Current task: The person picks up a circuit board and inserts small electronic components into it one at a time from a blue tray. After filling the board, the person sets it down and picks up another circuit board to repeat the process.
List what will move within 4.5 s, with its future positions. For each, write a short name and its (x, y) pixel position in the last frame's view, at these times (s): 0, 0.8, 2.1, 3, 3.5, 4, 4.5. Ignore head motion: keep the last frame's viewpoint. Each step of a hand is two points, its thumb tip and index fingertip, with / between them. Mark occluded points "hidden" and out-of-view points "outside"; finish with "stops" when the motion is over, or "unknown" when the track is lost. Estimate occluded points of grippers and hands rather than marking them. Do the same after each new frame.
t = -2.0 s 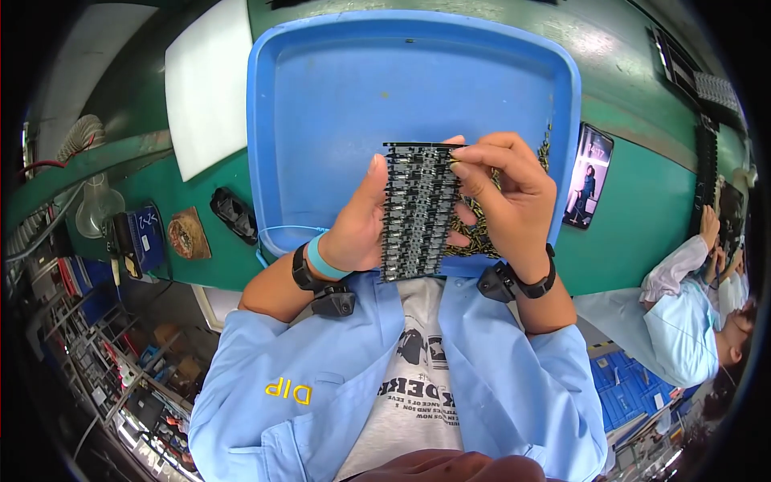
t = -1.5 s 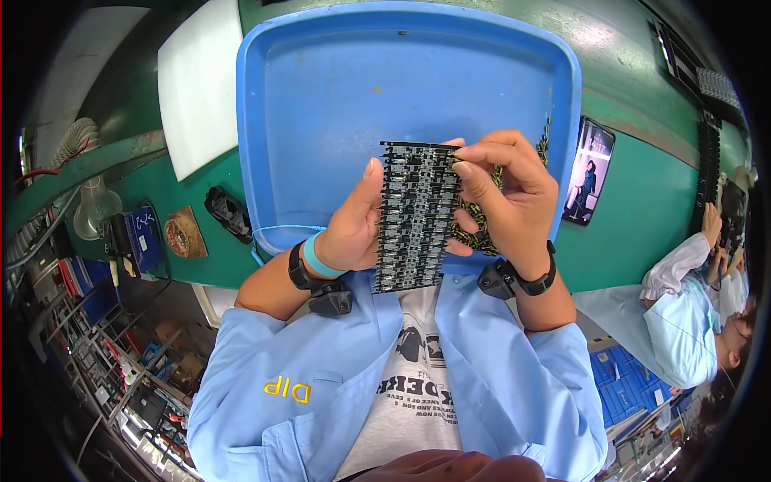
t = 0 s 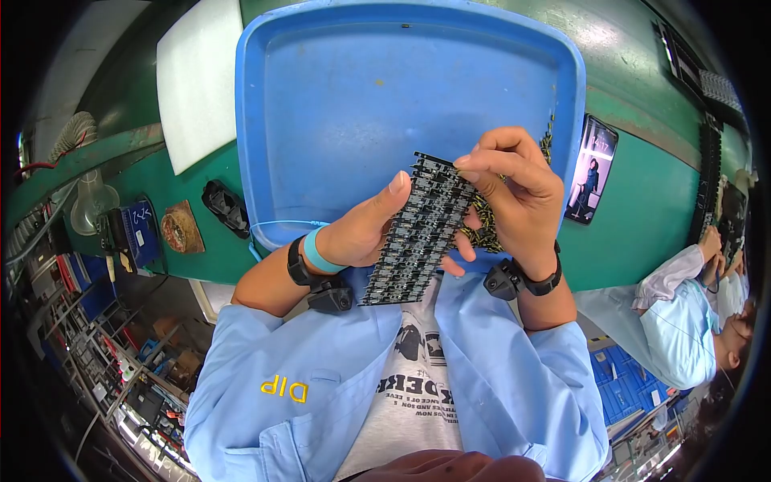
black circuit board panel: (420, 230) (404, 238) (535, 264) (523, 389) (491, 337) (379, 271) (381, 267)
small yellow-black electronic component: hidden hidden hidden hidden (586, 300) (443, 211) (438, 213)
left hand: (392, 158)/(474, 200) (380, 163)/(465, 204) (535, 163)/(581, 172) (545, 379)/(590, 328) (486, 275)/(557, 265) (322, 204)/(430, 191) (336, 203)/(434, 193)
right hand: (466, 173)/(459, 162) (462, 180)/(452, 171) (624, 260)/(652, 224) (600, 357)/(604, 345) (601, 308)/(602, 297) (448, 214)/(450, 204) (443, 217)/(445, 209)

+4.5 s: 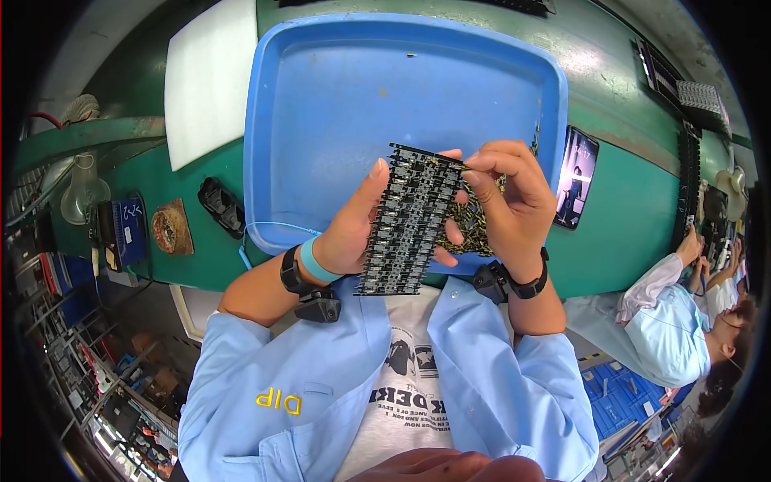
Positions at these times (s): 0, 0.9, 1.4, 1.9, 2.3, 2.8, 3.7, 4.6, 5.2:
black circuit board panel: (410, 221) (411, 231) (412, 236) (400, 232) (388, 213) (402, 212) (400, 216) (405, 227) (404, 228)
small yellow-black electronic component: (464, 167) (439, 199) hidden hidden hidden hidden hidden hidden hidden
small yellow-black electronic component: hidden hidden hidden hidden hidden (452, 197) (470, 195) (428, 201) (421, 203)
right hand: (467, 173)/(471, 161) (452, 201)/(449, 194) (445, 231)/(444, 196) (439, 213)/(428, 190) (465, 223)/(466, 214) (467, 205)/(457, 195) (482, 190)/(472, 189) (437, 206)/(433, 195) (433, 211)/(428, 198)

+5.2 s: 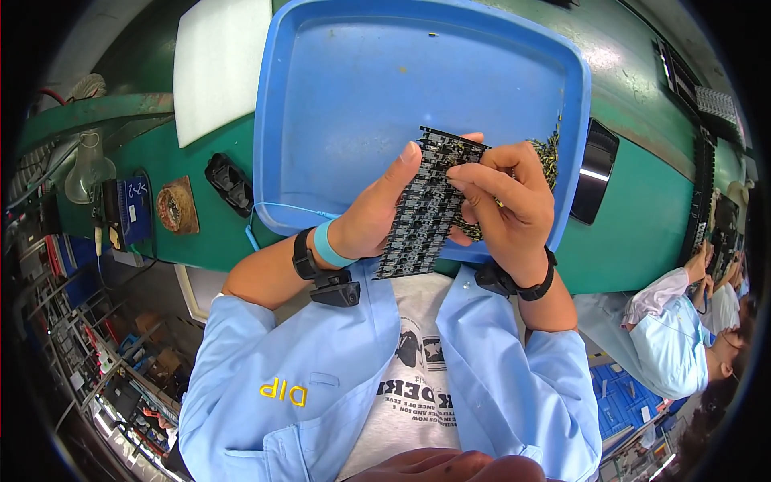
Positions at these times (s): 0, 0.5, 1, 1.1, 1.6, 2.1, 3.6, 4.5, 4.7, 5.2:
black circuit board panel: (428, 204) (424, 204) (423, 206) (420, 207) (408, 200) (391, 179) (419, 192) (419, 204) (411, 203) (392, 195)
small yellow-black electronic component: hidden hidden hidden hidden hidden hidden (465, 169) (434, 190) (425, 191) hidden
left hand: (406, 130)/(475, 142) (404, 131)/(471, 145) (410, 135)/(471, 150) (410, 135)/(477, 154) (398, 126)/(469, 142) (330, 105)/(429, 96) (381, 114)/(458, 122) (399, 132)/(466, 139) (393, 135)/(462, 144) (355, 121)/(436, 127)
right hand: (460, 188)/(457, 172) (460, 191)/(456, 171) (468, 208)/(455, 174) (463, 206)/(452, 175) (451, 200)/(432, 176) (478, 191)/(478, 174) (474, 176)/(472, 163) (449, 197)/(441, 184) (441, 201)/(431, 187) (426, 205)/(405, 180)

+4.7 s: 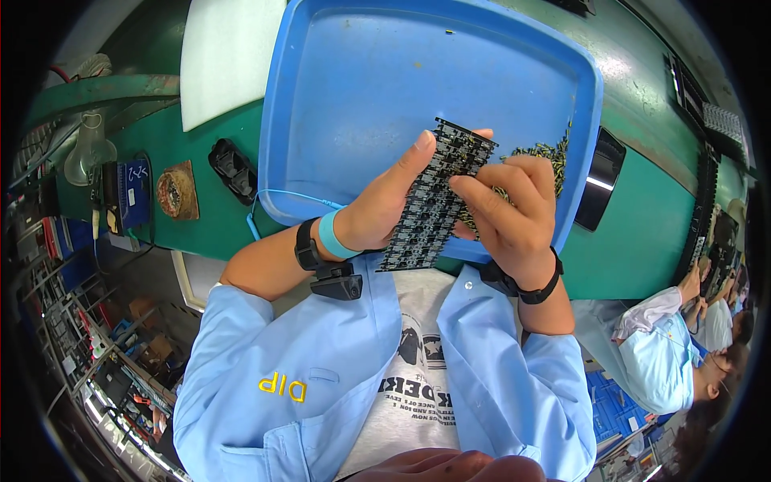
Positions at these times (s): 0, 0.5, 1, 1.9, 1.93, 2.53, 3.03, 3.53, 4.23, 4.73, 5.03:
black circuit board panel: (435, 196) (416, 187) (400, 179) (415, 175) (414, 175) (415, 192) (408, 200) (406, 200) (386, 184) (394, 174) (400, 172)
small yellow-black electronic component: hidden hidden hidden (479, 166) (480, 164) (442, 189) (422, 200) (417, 201) hidden hidden hidden
left hand: (423, 125)/(488, 141) (385, 106)/(464, 121) (344, 96)/(446, 100) (369, 93)/(455, 96) (370, 93)/(456, 97) (384, 113)/(460, 123) (389, 124)/(461, 134) (389, 126)/(460, 139) (340, 107)/(430, 107) (342, 100)/(427, 95) (350, 96)/(434, 94)
right hand: (465, 196)/(458, 181) (449, 200)/(433, 172) (450, 221)/(449, 207) (483, 175)/(484, 162) (484, 174)/(485, 162) (460, 189)/(455, 176) (439, 202)/(427, 193) (435, 207)/(424, 196) (440, 211)/(435, 187) (455, 204)/(447, 179) (468, 180)/(468, 160)

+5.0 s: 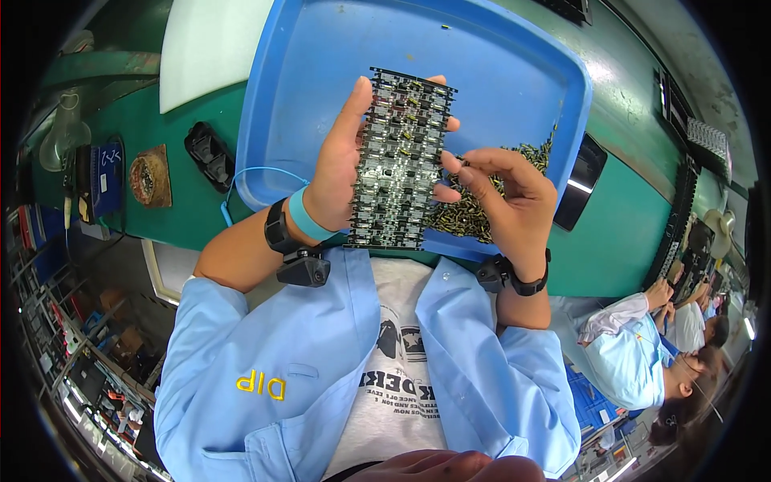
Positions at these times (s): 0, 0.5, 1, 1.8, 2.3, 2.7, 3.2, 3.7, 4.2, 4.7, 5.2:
black circuit board panel: (401, 160) (404, 160) (399, 159) (385, 171) (384, 175) (371, 169) (345, 167) (234, 323) (234, 335) (154, 227) (360, 162)
small yellow-black electronic component: (464, 163) (474, 159) (475, 157) (394, 190) (387, 193) hidden hidden hidden hidden hidden hidden
left hand: (357, 76)/(443, 84) (363, 76)/(446, 84) (360, 79)/(441, 87) (348, 98)/(428, 105) (351, 104)/(428, 109) (333, 99)/(418, 103) (296, 87)/(394, 83) (150, 224)/(217, 225) (160, 241)/(237, 272) (110, 167)/(159, 136) (315, 99)/(397, 101)
right hand: (467, 174)/(469, 153) (483, 166)/(483, 154) (480, 162)/(478, 153) (403, 195)/(401, 183) (398, 197)/(393, 188) (389, 204)/(375, 188) (417, 211)/(404, 186) (367, 348)/(356, 341) (403, 308)/(395, 293) (267, 189)/(263, 186) (436, 168)/(439, 152)

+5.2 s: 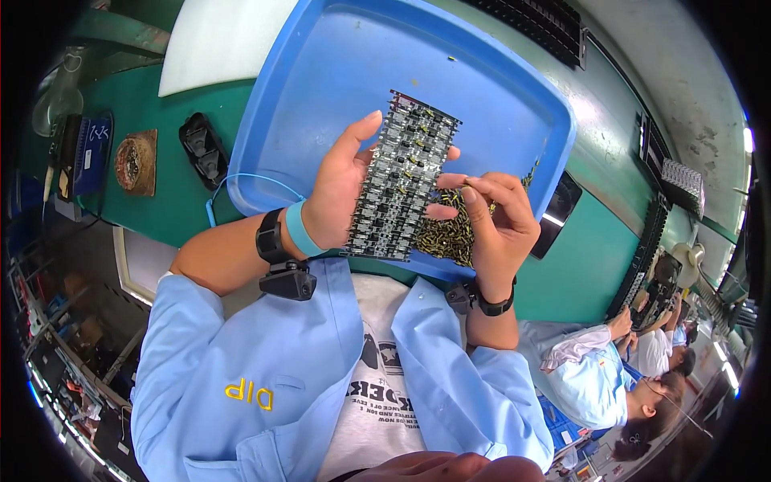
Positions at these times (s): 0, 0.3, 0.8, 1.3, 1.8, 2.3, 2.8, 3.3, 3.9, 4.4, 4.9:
black circuit board panel: (402, 176) (403, 192) (399, 194) (398, 196) (408, 198) (479, 184) (443, 161) (407, 166) (406, 186) (391, 197) (383, 203)
small yellow-black electronic component: (466, 184) (446, 207) (397, 219) (397, 220) hidden hidden hidden hidden hidden hidden hidden
small yellow-black electronic component: hidden hidden hidden hidden hidden hidden hidden (451, 206) (440, 219) (385, 227) (374, 231)
left hand: (373, 110)/(444, 129) (381, 129)/(444, 150) (384, 137)/(441, 160) (387, 142)/(442, 164) (407, 144)/(452, 168) (463, 115)/(521, 146) (409, 89)/(485, 106) (376, 100)/(451, 118) (385, 124)/(446, 144) (382, 141)/(432, 164) (376, 145)/(422, 167)
right hand: (461, 192)/(467, 179) (447, 211)/(451, 203) (402, 224)/(402, 215) (403, 225)/(403, 218) (415, 231)/(405, 221) (482, 231)/(487, 206) (459, 244)/(463, 239) (454, 218)/(454, 209) (445, 221)/(445, 213) (403, 233)/(390, 224) (392, 241)/(377, 228)

